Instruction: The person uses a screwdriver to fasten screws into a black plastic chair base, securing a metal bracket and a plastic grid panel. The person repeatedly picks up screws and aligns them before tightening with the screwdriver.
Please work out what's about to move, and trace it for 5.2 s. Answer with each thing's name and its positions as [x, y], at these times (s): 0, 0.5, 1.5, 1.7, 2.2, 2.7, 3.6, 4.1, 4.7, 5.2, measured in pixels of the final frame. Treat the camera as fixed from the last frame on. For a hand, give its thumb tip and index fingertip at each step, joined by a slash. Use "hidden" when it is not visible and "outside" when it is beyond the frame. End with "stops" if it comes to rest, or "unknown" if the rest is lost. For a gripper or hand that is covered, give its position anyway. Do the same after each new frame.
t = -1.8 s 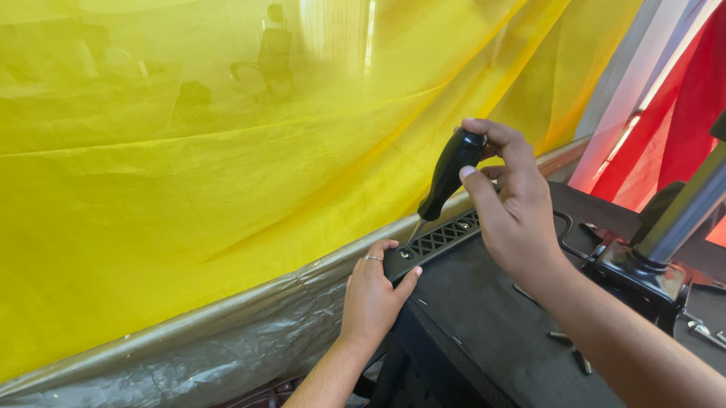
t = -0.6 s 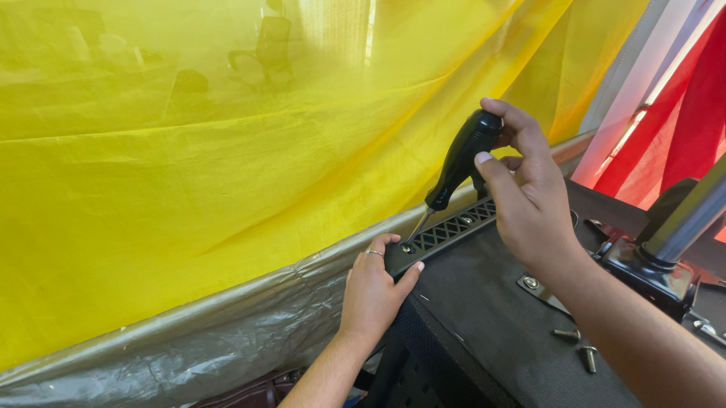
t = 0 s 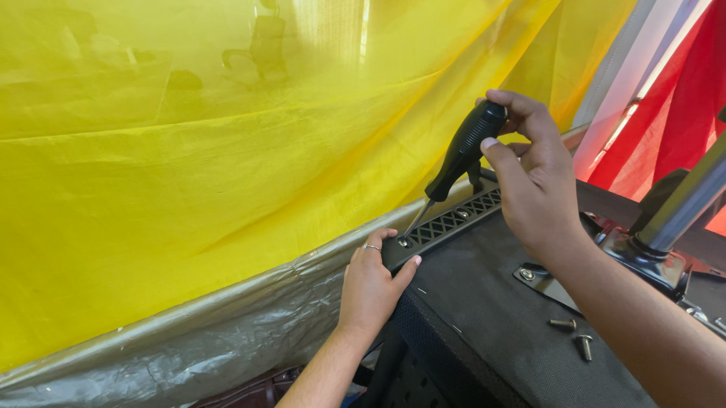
black-handled screwdriver: [453, 168] [448, 173] [456, 168] [450, 170] [450, 166] [445, 168] [455, 171] [465, 167] [468, 186] [481, 265]
left hand: [416, 259]/[390, 234] [417, 258]/[391, 232] [417, 260]/[404, 223] [416, 259]/[405, 225] [416, 259]/[404, 227] [417, 259]/[404, 227] [416, 257]/[394, 231] stops
right hand: [483, 146]/[493, 96] [481, 151]/[486, 103] [474, 144]/[498, 96] [466, 147]/[485, 94] [474, 143]/[491, 85] [465, 151]/[476, 92] [457, 156]/[494, 99] [473, 142]/[509, 91] [472, 184]/[491, 143] [519, 292]/[511, 270]

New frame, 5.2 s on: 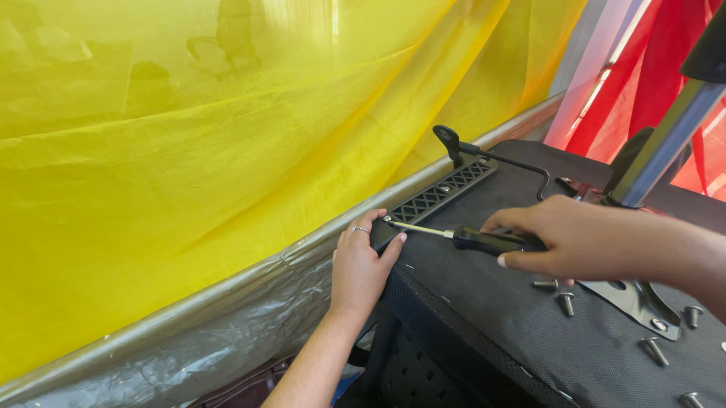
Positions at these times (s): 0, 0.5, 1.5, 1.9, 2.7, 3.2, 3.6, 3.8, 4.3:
black-handled screwdriver: [467, 239] [468, 264] [468, 243] [470, 261] [466, 258] [495, 213] stops
left hand: [402, 236]/[380, 212] [405, 239]/[383, 210] [400, 235]/[387, 211] [391, 220]/[386, 207] [385, 219]/[393, 209] [390, 223]/[387, 213] [391, 213]/[393, 200] [395, 200]/[397, 200] [396, 219]/[391, 201]
right hand: [506, 262]/[497, 242] [494, 295]/[486, 260] [491, 271]/[484, 237] [494, 297]/[487, 256] [489, 287]/[482, 263] [515, 245]/[522, 223] [509, 249]/[520, 229] [509, 246]/[520, 229] [511, 243]/[521, 221]

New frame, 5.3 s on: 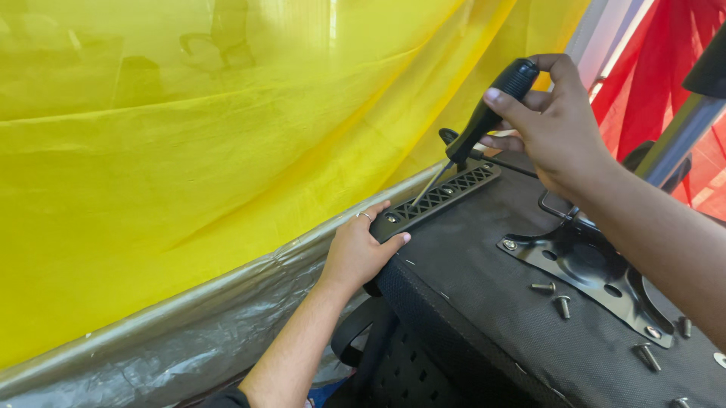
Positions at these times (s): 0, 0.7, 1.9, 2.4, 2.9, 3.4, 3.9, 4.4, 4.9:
black-handled screwdriver: [472, 135] [454, 138] [439, 138] [425, 135] [421, 136] [424, 132] [421, 132] [424, 133] [426, 132]
left hand: [404, 241]/[385, 206] [407, 243]/[387, 199] [414, 181]/[416, 176] [410, 183]/[405, 178] [414, 180]/[415, 183] [409, 177]/[415, 183] [408, 179]/[410, 180] [411, 181]/[415, 185] [412, 182]/[415, 186]
right hand: [495, 94]/[520, 67] [471, 105]/[495, 72] [453, 91]/[469, 62] [430, 83]/[450, 56] [435, 80]/[437, 50] [439, 80]/[444, 44] [438, 80]/[437, 41] [433, 84]/[446, 45] [431, 83]/[444, 43]

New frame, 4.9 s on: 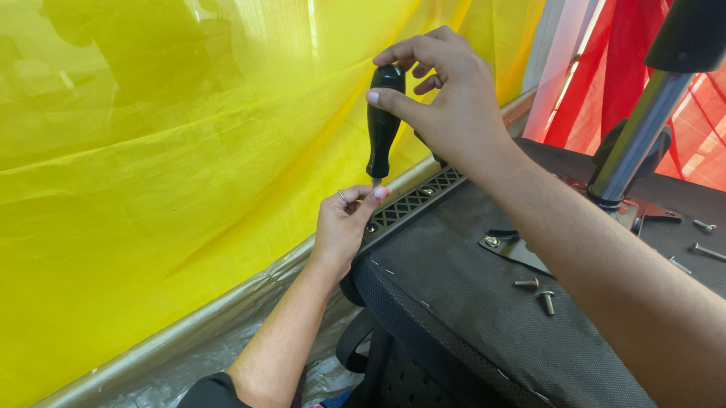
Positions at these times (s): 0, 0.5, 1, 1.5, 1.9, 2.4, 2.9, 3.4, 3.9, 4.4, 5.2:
black-handled screwdriver: [380, 145] [381, 145] [385, 146] [381, 144] [377, 144] [374, 145] [374, 143] [378, 142] [380, 141] [381, 143] [400, 134]
right hand: [376, 97]/[383, 55] [373, 99]/[387, 60] [383, 92]/[402, 63] [379, 94]/[394, 58] [380, 92]/[384, 61] [378, 95]/[378, 59] [384, 93]/[380, 59] [392, 90]/[385, 55] [390, 94]/[385, 51] [391, 90]/[385, 52] [396, 83]/[414, 49]

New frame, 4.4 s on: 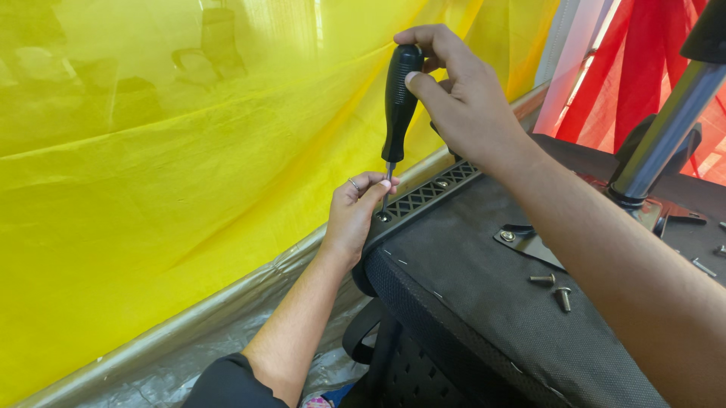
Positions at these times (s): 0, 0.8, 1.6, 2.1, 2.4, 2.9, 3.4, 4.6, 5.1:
black-handled screwdriver: [396, 131] [416, 123] [449, 172] [463, 237] [463, 232] [552, 159] [556, 161] [578, 176] [592, 144]
long silver screw: [383, 218] [381, 217] [381, 217] [381, 214] [379, 213] [435, 212] [475, 237] stops
left hand: [385, 184]/[396, 185] [385, 181]/[395, 178] [382, 179]/[395, 179] [377, 198]/[380, 191] [376, 212]/[380, 206] [446, 218]/[441, 208] [455, 215]/[452, 209] [459, 228]/[457, 224] [507, 201]/[509, 195]
right hand: [408, 77]/[403, 38] [414, 70]/[433, 35] [462, 162]/[484, 119] [490, 264]/[513, 232] [488, 255]/[505, 222] [596, 165]/[620, 155] [592, 162]/[628, 140] [621, 147]/[684, 137] [631, 91]/[675, 64]

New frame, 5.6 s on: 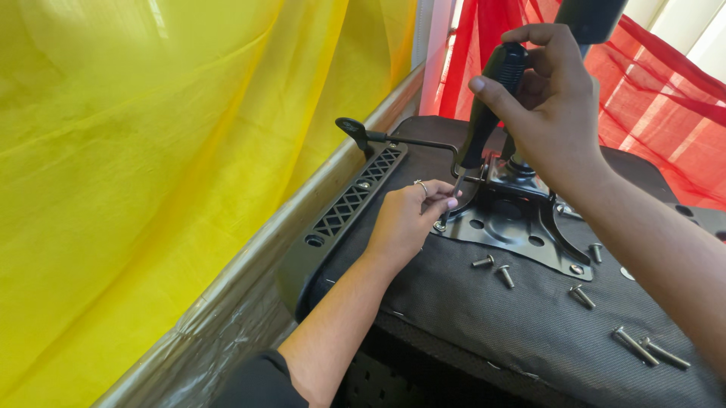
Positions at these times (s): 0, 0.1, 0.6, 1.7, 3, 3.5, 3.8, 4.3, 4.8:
black-handled screwdriver: [478, 136] [477, 138] [476, 139] [481, 139] [489, 146] [492, 154] stops
left hand: [452, 202]/[454, 190] [451, 202]/[454, 192] [455, 204]/[450, 194] [464, 204]/[457, 195] [471, 201]/[454, 200] [477, 205]/[456, 206] stops
right hand: [477, 83]/[512, 43] [476, 86]/[515, 47] [470, 111]/[509, 54] [488, 100]/[508, 26] [470, 115]/[520, 49] [475, 128]/[514, 66] [489, 120]/[519, 59] [478, 125]/[514, 48] [480, 121]/[524, 52]

